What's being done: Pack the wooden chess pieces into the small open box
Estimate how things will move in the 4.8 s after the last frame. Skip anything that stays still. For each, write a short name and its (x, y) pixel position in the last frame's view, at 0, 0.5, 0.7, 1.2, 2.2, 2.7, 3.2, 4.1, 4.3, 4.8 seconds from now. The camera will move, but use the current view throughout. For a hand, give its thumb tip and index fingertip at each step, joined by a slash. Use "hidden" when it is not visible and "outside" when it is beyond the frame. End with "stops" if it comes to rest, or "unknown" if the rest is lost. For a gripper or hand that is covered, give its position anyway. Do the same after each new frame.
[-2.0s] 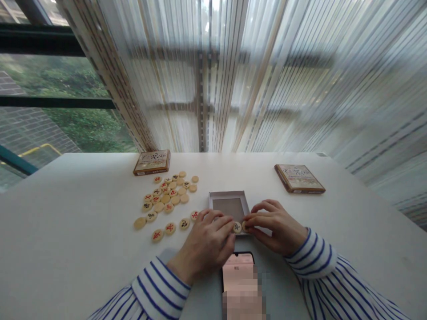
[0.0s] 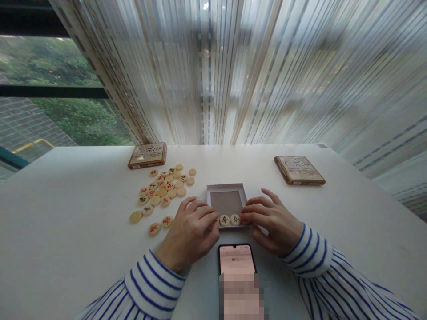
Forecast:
round wooden chess piece with red character: (181, 191) (181, 191) (181, 191) (181, 191) (181, 191) (171, 189) (180, 193) (182, 198) stops
left hand: (218, 222)/(223, 220) (212, 219)/(219, 216) (207, 215)/(211, 213) (177, 206)/(180, 205) (149, 202)/(156, 200) (151, 199)/(156, 198) (152, 201)/(157, 200) (138, 217)/(144, 209) (135, 215)/(142, 211) (135, 218)/(145, 207)
right hand: (256, 227)/(239, 221) (257, 220)/(243, 213) (256, 207)/(249, 203) (255, 205)/(249, 201) (179, 195)/(181, 188) (176, 191)/(168, 193) (180, 198)/(180, 193) (189, 197)/(186, 194) stops

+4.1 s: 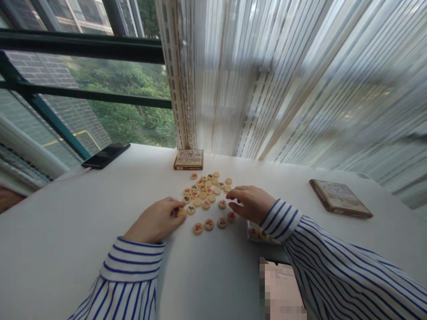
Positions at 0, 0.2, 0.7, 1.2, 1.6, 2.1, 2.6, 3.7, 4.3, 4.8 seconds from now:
round wooden chess piece with red character: (181, 212) (180, 211) (193, 209) (183, 211) (182, 210) (183, 213) hidden hidden hidden hidden
left hand: (185, 214)/(186, 208) (184, 212)/(186, 209) (194, 214)/(197, 206) (184, 213)/(183, 212) (184, 212)/(184, 211) (185, 213)/(184, 203) (188, 203)/(187, 193) (186, 195)/(187, 191) stops
right hand: (231, 204)/(227, 201) (233, 204)/(228, 200) (235, 205)/(229, 202) (239, 198)/(234, 195) (228, 193)/(229, 188) (228, 191)/(223, 184) (228, 195)/(224, 189) (229, 182)/(225, 177) (232, 185)/(225, 179) (233, 184)/(227, 181)

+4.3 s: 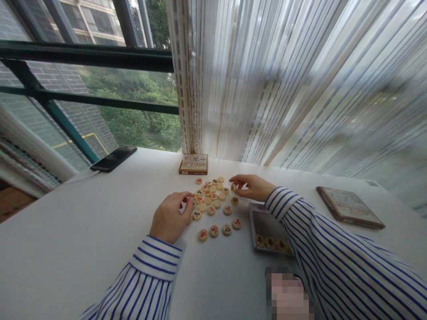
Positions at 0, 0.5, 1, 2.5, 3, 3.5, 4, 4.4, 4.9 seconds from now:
round wooden chess piece with red character: (222, 196) (222, 196) (222, 196) (221, 196) (220, 202) (220, 203) (220, 205) hidden hidden
round wooden chess piece with black character: (202, 207) (202, 207) (202, 207) (202, 207) (203, 207) (203, 207) (203, 208) (203, 193) (202, 195)
left hand: (190, 200)/(192, 196) (191, 200)/(192, 196) (196, 206)/(197, 201) (195, 208)/(197, 205) (201, 208)/(203, 204) (205, 210)/(203, 210) (204, 208)/(203, 210) (202, 195)/(201, 195) (195, 192)/(198, 197)
right hand: (237, 191)/(230, 185) (238, 190)/(232, 186) (241, 193)/(236, 189) (221, 200)/(215, 197) (223, 206)/(218, 203) (220, 205)/(220, 204) (220, 206)/(221, 204) (216, 203)/(209, 195) (204, 202)/(202, 193)

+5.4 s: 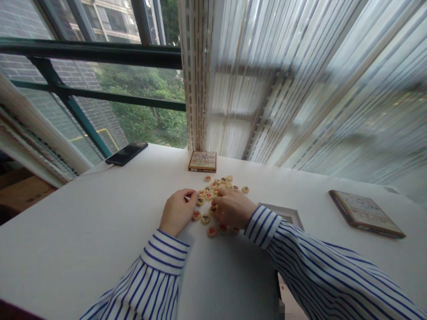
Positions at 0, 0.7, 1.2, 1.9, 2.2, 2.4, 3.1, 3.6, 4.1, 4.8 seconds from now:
round wooden chess piece with red character: hidden (216, 199) (216, 197) (217, 196) (215, 200) (216, 199) (220, 209) stops
right hand: (215, 215)/(214, 209) (216, 200)/(217, 198) (215, 200)/(215, 197) (218, 201)/(216, 195) (216, 203)/(213, 199) (216, 202)/(213, 199) (235, 193)/(229, 189) (231, 196)/(226, 191) (234, 196)/(231, 192) (238, 201)/(233, 197)

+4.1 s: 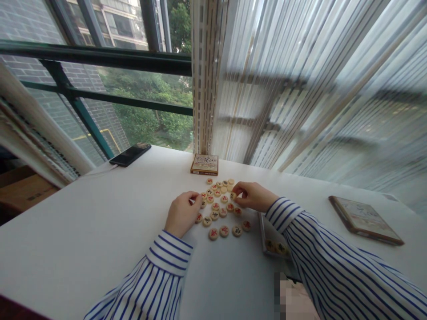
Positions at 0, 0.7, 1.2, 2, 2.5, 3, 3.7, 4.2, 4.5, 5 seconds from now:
round wooden chess piece with black character: hidden hidden hidden (223, 189) (227, 183) (224, 185) (229, 186) (230, 186) (236, 192) (236, 192)
right hand: (236, 199)/(232, 195) (239, 205)/(234, 200) (221, 185)/(218, 181) (228, 192)/(218, 189) (230, 188)/(226, 183) (225, 190)/(221, 185) (228, 189)/(228, 186) (229, 189)/(227, 185) (230, 183)/(225, 182) (231, 191)/(229, 189)

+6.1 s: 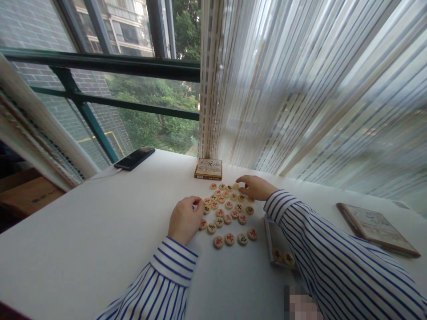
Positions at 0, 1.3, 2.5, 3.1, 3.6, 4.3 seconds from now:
round wooden chess piece with black character: (236, 187) (239, 189) (239, 190) (305, 218) (331, 236) (314, 239)
left hand: (201, 202)/(203, 203) (202, 203)/(203, 205) (202, 202)/(203, 204) (215, 203)/(213, 199) (267, 239)/(266, 240) (278, 265)/(280, 261)
right hand: (241, 189)/(236, 183) (240, 191)/(239, 189) (240, 194)/(238, 191) (309, 224)/(302, 215) (335, 243)/(328, 235) (320, 249)/(315, 241)

